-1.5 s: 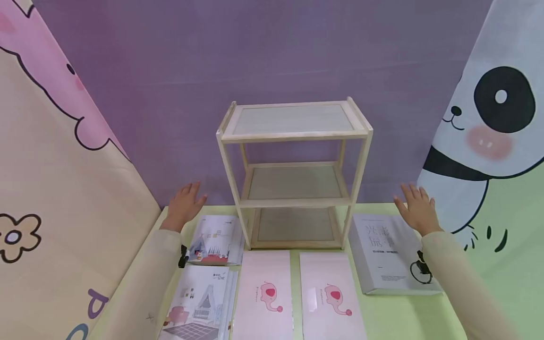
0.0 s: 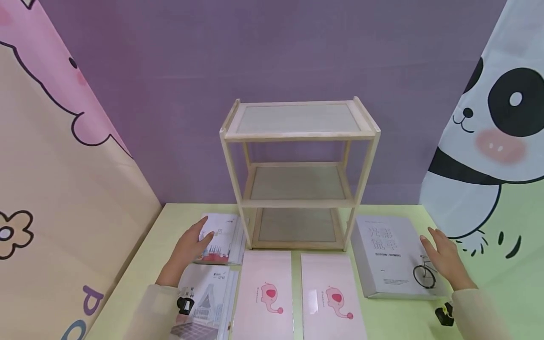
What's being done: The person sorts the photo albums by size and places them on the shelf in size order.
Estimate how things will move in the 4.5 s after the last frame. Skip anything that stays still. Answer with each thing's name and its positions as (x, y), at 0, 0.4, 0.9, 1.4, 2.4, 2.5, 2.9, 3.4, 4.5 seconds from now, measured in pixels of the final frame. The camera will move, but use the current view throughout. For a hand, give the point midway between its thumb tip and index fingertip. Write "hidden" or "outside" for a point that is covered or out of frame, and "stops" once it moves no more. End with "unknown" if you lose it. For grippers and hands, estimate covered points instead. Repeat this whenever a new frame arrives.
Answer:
left hand: (204, 223) (214, 235) (231, 245) (247, 250) (286, 255) (290, 256) (309, 261) (335, 270) (371, 294)
right hand: (414, 231) (414, 245) (416, 253) (418, 263) (418, 276) (417, 276) (416, 279) (414, 279) (419, 278)

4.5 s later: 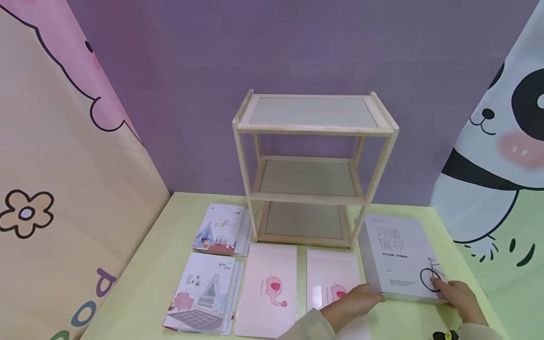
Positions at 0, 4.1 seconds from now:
left hand: (377, 294) (355, 267)

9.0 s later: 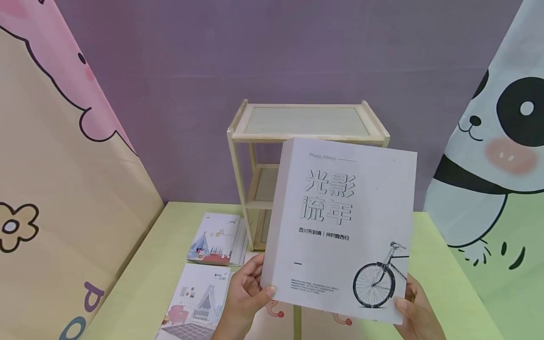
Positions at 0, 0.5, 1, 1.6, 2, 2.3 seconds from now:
large white photo album with bicycle cover: (342, 227) (329, 203) (325, 174) (325, 148) (320, 133) (320, 132)
left hand: (269, 268) (258, 251) (254, 223) (254, 192) (251, 172) (252, 169)
right hand: (377, 275) (372, 253) (369, 225) (371, 194) (361, 177) (363, 174)

